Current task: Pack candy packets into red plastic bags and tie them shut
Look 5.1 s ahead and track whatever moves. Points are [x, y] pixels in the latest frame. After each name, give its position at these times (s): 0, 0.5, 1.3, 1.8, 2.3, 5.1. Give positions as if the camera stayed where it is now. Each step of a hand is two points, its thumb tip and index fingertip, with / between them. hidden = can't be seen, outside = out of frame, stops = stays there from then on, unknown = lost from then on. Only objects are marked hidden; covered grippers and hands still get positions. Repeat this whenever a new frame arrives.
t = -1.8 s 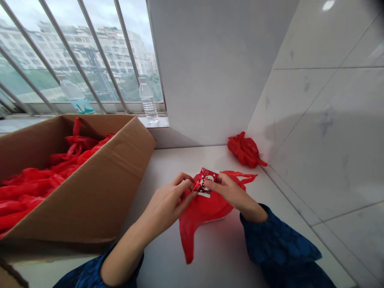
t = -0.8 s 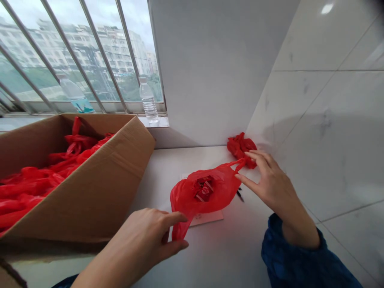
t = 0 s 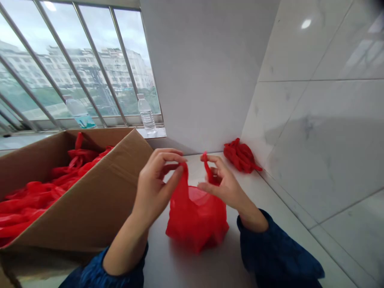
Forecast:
red plastic bag: [197, 220] [204, 219] [198, 219] [195, 197] [197, 200] hidden
left hand: [183, 168]/[185, 164] [205, 190]/[204, 176] [188, 176]/[192, 172] [168, 168]/[168, 162] [197, 183]/[199, 178] unknown
right hand: [199, 183]/[202, 160] [209, 170]/[203, 167] [213, 190]/[211, 194] [221, 188]/[222, 189] [208, 200]/[205, 177] [217, 199]/[219, 211]

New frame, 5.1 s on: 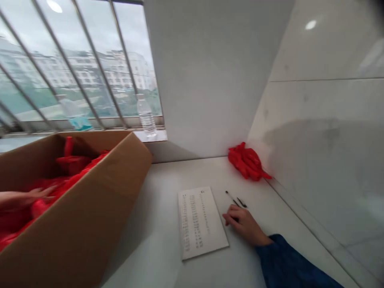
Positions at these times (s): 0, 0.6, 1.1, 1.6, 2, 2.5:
red plastic bag: hidden [239, 154] [209, 175] [199, 209] [196, 206] [200, 211]
right hand: [224, 215]/[227, 228] [233, 163]/[234, 159] [220, 172]/[223, 174] [204, 206]/[206, 201] [216, 198]/[217, 202] [205, 205]/[205, 201]

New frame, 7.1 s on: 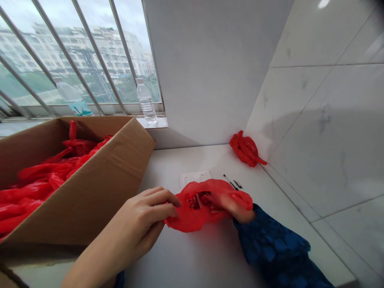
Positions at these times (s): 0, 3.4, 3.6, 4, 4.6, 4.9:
red plastic bag: [204, 208] [203, 209] [203, 209] [201, 208] [208, 201] [207, 192]
left hand: [165, 210]/[180, 225] [166, 212]/[173, 231] [167, 211]/[174, 229] [163, 210]/[171, 224] [161, 188]/[170, 184] [161, 155]/[157, 145]

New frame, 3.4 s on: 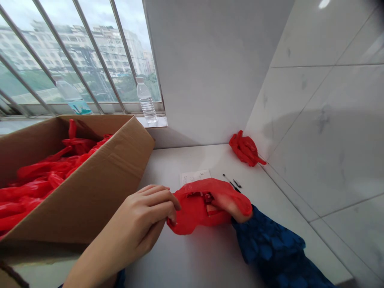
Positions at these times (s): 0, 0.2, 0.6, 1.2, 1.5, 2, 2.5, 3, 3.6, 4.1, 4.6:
red plastic bag: [203, 208] [203, 208] [200, 207] [208, 200] [207, 191] [211, 198] [217, 197] [202, 197] [197, 187] [204, 186] [192, 184]
left hand: [166, 211]/[172, 229] [167, 210]/[174, 228] [162, 208]/[171, 222] [161, 187]/[170, 183] [161, 154]/[157, 144] [191, 156]/[187, 144] [213, 179]/[208, 157] [196, 166]/[201, 158] [182, 159]/[180, 156] [202, 176]/[195, 151] [197, 171]/[196, 177]

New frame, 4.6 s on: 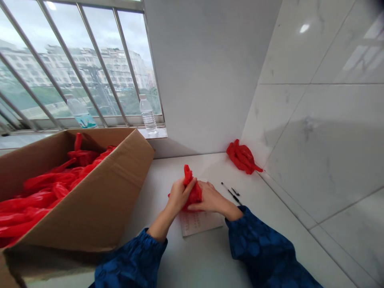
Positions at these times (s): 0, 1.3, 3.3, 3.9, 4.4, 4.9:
red plastic bag: hidden hidden [236, 152] [236, 152] [200, 173] [199, 191]
right hand: [188, 208]/[187, 189] [208, 211]/[206, 214] [208, 196]/[207, 201] [229, 163]/[230, 161] [214, 169]/[213, 174] [205, 193]/[207, 195]

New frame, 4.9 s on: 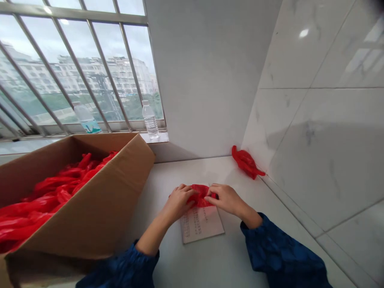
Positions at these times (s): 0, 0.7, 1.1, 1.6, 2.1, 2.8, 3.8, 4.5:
red plastic bag: [200, 195] [198, 196] [198, 197] [198, 198] [201, 199] [202, 207] [198, 207] [198, 202]
left hand: [194, 199]/[199, 196] [192, 195]/[192, 198] [186, 190]/[187, 194] [183, 188]/[185, 186] [197, 198]/[198, 198] [194, 197]/[198, 198] [188, 188]/[188, 192] [186, 185]/[186, 189]
right hand: [207, 197]/[209, 200] [207, 196]/[208, 199] [214, 195]/[216, 198] [222, 197]/[223, 201] [209, 199]/[209, 200] [209, 194]/[208, 191] [216, 190]/[217, 196] [214, 184]/[215, 189]

